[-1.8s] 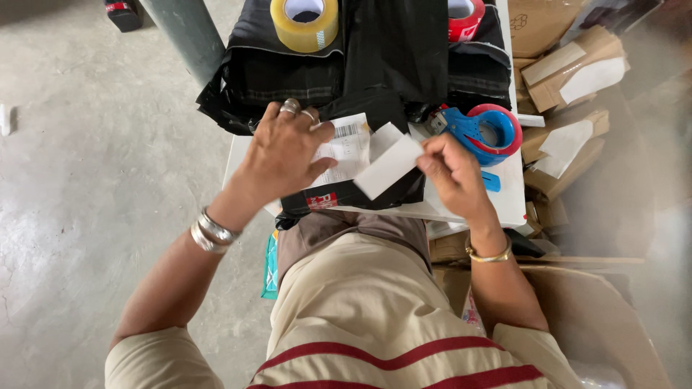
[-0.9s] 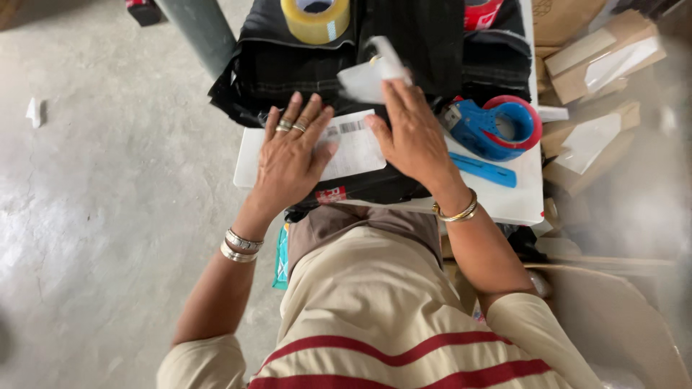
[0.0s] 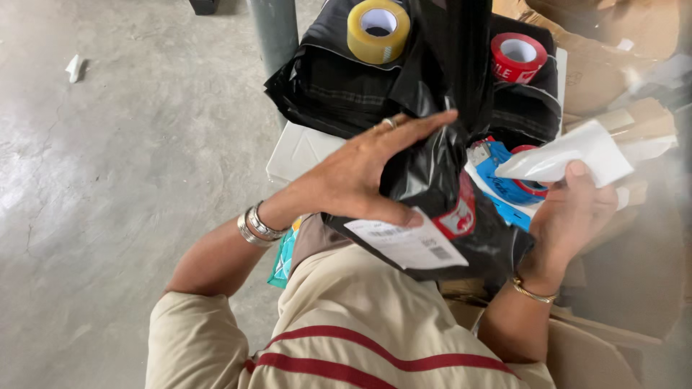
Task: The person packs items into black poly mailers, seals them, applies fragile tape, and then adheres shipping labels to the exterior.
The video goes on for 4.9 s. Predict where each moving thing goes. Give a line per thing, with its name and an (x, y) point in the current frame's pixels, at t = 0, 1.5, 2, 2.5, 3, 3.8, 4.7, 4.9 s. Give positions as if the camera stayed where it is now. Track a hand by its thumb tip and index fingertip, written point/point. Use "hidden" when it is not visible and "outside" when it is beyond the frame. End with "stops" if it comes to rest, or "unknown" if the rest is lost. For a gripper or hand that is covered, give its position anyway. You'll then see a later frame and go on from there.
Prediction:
bubble-wrapped blue and yellow item: hidden (612, 319) (539, 327) (537, 321) (542, 333) (493, 144) (423, 118) (423, 121)
blue utility knife: (508, 213) (508, 213) (508, 213) (508, 213) (508, 213) (508, 213) (505, 164) (474, 144)
white barcode shipping label: hidden hidden hidden hidden hidden (475, 171) (413, 156) (414, 161)
left hand: (411, 219)/(445, 104) (524, 258)/(540, 253) (515, 262)/(529, 260) (508, 263)/(524, 263) (510, 261)/(527, 260) (410, 166)/(426, 115) (378, 164)/(384, 132) (381, 168)/(385, 135)
right hand: (576, 171)/(575, 152) (596, 269)/(610, 270) (536, 330)/(549, 340) (514, 309)/(547, 338) (536, 333)/(560, 358) (526, 219)/(559, 182) (510, 182)/(511, 155) (492, 156)/(464, 139)

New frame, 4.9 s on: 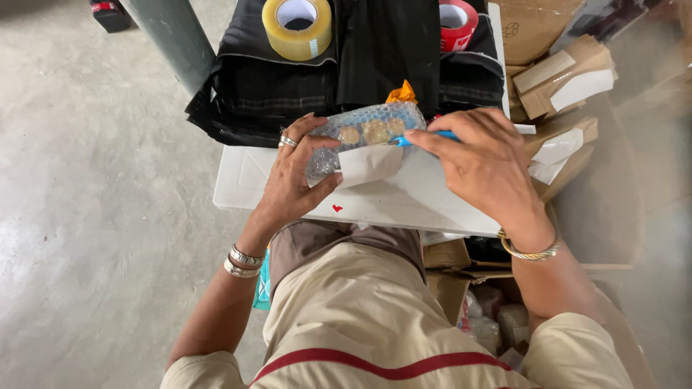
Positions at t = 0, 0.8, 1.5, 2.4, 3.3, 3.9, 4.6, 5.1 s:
bubble-wrapped blue and yellow item: (362, 140) (358, 139) (273, 88) (305, 125) (355, 192) (435, 181) (434, 168) (435, 170)
blue utility knife: (424, 138) (438, 194) (486, 173) stops
white barcode shipping label: (371, 163) (379, 214) (367, 171) (458, 193) (442, 234) (452, 247) stops
left hand: (340, 178)/(334, 144) (342, 168)/(322, 131) (242, 153)/(221, 127) (259, 160)/(233, 138) (307, 205)/(293, 169) (399, 161)/(396, 129) (453, 78)/(452, 79) (459, 63)/(460, 59)
right hand: (444, 146)/(413, 136) (449, 205)/(434, 186) (463, 199)/(463, 185) (451, 223)/(432, 189) (423, 201)/(423, 168) (448, 211)/(443, 159) (428, 218)/(432, 158) (422, 221)/(437, 155)

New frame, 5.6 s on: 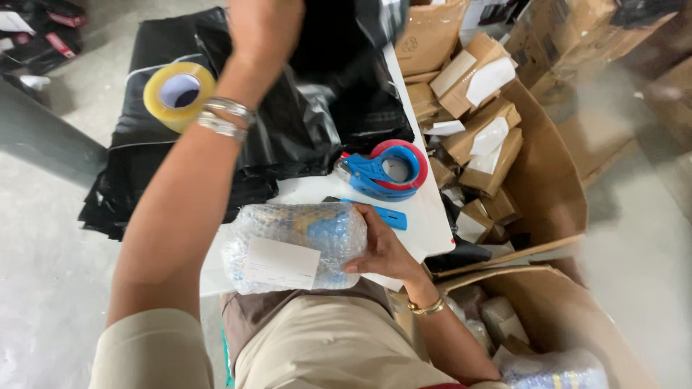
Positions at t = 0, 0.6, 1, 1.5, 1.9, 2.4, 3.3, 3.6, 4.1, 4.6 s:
bubble-wrapped blue and yellow item: (296, 247) (297, 262) (357, 214) (303, 261) (317, 252) (328, 235) (331, 234) (347, 221) (342, 220) (335, 211)
black poly mailer: (297, 113) (71, 146) (161, 206) (138, 215) (134, 219) (148, 201) (223, 152) (253, 148) (232, 155) (278, 123)
right hand: (347, 271)/(343, 207) (366, 281)/(353, 214) (403, 303)/(431, 232) (341, 305)/(358, 251) (350, 289)/(367, 236) (364, 267)/(367, 226) (351, 250)/(348, 223) (357, 247)/(373, 206) (350, 242)/(362, 202) (363, 224)/(357, 200)

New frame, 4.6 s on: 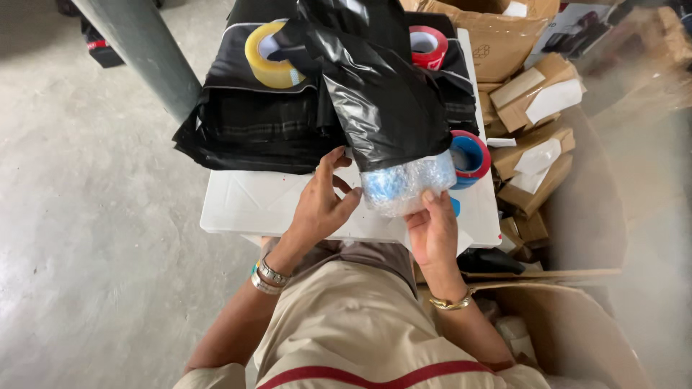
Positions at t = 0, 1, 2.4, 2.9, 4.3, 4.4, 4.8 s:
bubble-wrapped blue and yellow item: (407, 182) (385, 182) hidden (424, 171) hidden hidden hidden
black poly mailer: (378, 92) (359, 97) (345, 106) (402, 91) (386, 110) (376, 116) (344, 151)
left hand: (360, 191)/(343, 148) (355, 208)/(348, 206) (407, 200)/(416, 185) (403, 209)/(408, 191) (366, 234)/(351, 228) (360, 229)/(334, 204) (329, 248)/(315, 205)
right hand: (432, 197)/(428, 177) (415, 192)/(400, 178) (373, 223)/(379, 196) (445, 181)/(441, 162) (413, 153)/(397, 138) (401, 151)/(385, 138) (372, 170)/(355, 159)

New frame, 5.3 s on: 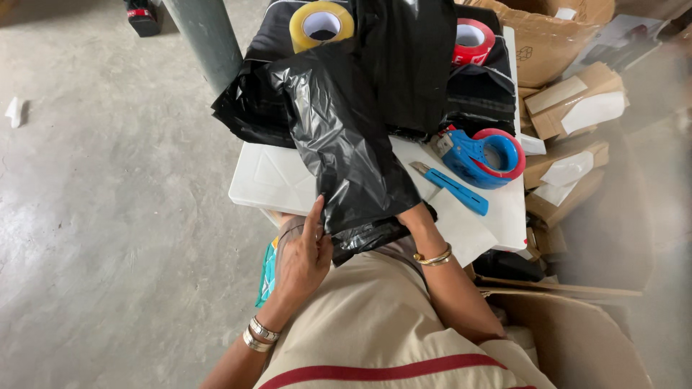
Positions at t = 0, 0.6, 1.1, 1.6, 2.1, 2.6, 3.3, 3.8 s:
black poly mailer: (346, 146) (354, 163) (350, 175) (351, 185) (350, 189) (351, 182) stops
left hand: (323, 238)/(315, 196) (318, 243)/(305, 203) (312, 254)/(301, 214) (311, 257)/(303, 222) (308, 257)/(302, 225) (301, 253)/(299, 223) (298, 259)/(297, 225) (304, 227)/(339, 212)
right hand: (376, 177)/(378, 157) (381, 240)/(381, 216) (377, 244)/(385, 241) (411, 235)/(417, 204) (396, 225)/(396, 217) (311, 264)/(312, 253) (554, 249)/(559, 247) (418, 219)/(419, 191)

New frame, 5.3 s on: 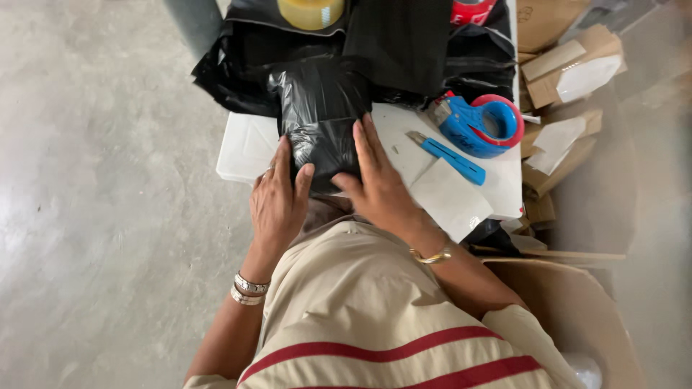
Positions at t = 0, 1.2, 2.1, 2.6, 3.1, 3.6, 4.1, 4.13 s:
white barcode shipping label: (450, 200) (450, 200) (450, 200) (450, 200) (450, 200) (450, 200) (389, 156) (385, 148)
black poly mailer: (322, 124) (359, 121) (365, 127) (303, 68) (385, 97) (296, 117) (324, 109) (311, 101)
blue dispenser with red fragile tape: (479, 124) (528, 100) (432, 173) (503, 214) (464, 146) (491, 126) (500, 129) (500, 129)
left hand: (311, 168)/(289, 143) (355, 190)/(359, 161) (349, 188)/(329, 125) (235, 80)/(232, 65) (287, 121)/(310, 103) (244, 150)/(276, 139) (244, 132)/(270, 117) (232, 129)/(258, 113)
right hand: (341, 177)/(364, 124) (578, 115)/(569, 59) (465, 177)/(453, 143) (539, 237)/(537, 205) (432, 167)/(437, 139) (485, 159)/(495, 120) (414, 134)/(387, 120) (406, 129)/(393, 115)

